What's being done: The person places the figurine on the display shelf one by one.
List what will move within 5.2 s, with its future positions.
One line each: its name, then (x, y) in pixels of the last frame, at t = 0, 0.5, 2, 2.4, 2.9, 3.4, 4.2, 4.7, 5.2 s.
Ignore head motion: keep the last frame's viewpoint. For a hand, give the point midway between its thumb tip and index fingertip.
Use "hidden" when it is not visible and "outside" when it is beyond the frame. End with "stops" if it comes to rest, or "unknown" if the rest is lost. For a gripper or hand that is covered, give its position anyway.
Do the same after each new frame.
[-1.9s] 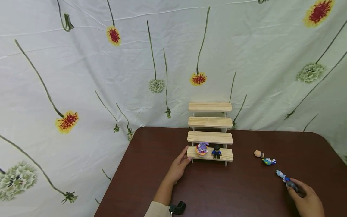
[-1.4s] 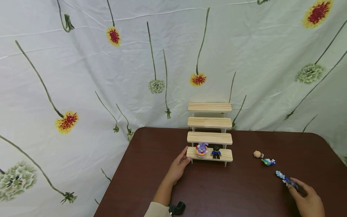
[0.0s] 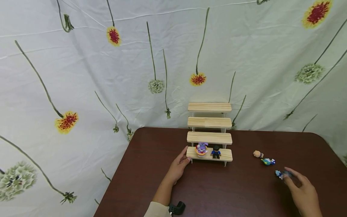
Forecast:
dark gray and purple figurine: (287, 175) (282, 171) (263, 158) (255, 153) (249, 148) (243, 144) (231, 139) (226, 137) (220, 136)
right hand: (278, 168) (275, 165) (255, 155) (247, 149) (241, 144) (236, 141) (224, 136) (219, 133) (212, 132)

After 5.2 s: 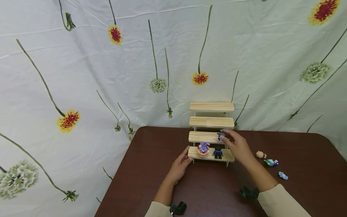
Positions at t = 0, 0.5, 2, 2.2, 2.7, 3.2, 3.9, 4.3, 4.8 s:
dark gray and purple figurine: (222, 136) (216, 135) (212, 135) stops
right hand: (214, 132) (209, 132) (205, 132) (205, 131) (207, 131) (213, 130) (221, 131) (228, 133) (236, 136)

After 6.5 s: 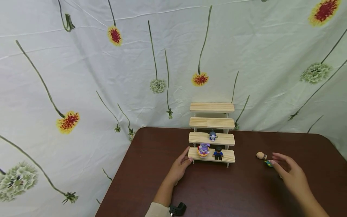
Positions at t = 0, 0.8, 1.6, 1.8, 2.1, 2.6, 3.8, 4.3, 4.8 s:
small light blue figurine: hidden hidden (283, 177) (282, 176) (282, 176) (282, 176) (276, 166) (271, 161) (263, 154)
right hand: (264, 156) (271, 165) (272, 171) (272, 171) (272, 172) (272, 172) (268, 163) (262, 158) (253, 152)

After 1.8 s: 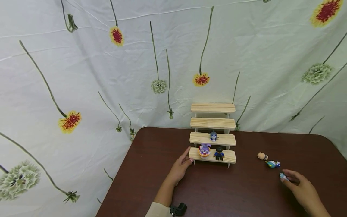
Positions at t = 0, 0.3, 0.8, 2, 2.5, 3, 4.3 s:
small light blue figurine: (284, 177) (284, 177) (283, 177) (278, 167) (272, 161) (264, 155) (245, 142)
right hand: (273, 172) (273, 172) (273, 173) (269, 164) (263, 158) (255, 153) (236, 140)

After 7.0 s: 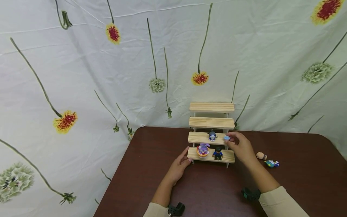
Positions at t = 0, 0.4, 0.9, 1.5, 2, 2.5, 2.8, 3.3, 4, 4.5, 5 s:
right hand: (219, 137) (219, 137) (224, 134) (231, 134) (239, 136) (245, 139) (250, 141) (253, 146) (251, 150) stops

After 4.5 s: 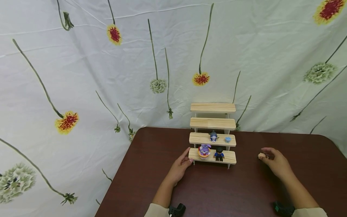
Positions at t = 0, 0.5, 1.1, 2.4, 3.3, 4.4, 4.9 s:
peach-headed figurine: (262, 156) (262, 156) (263, 156) (263, 150) (260, 145) (255, 141) (252, 138)
right hand: (253, 153) (253, 153) (254, 153) (255, 147) (252, 142) (248, 137) (243, 135)

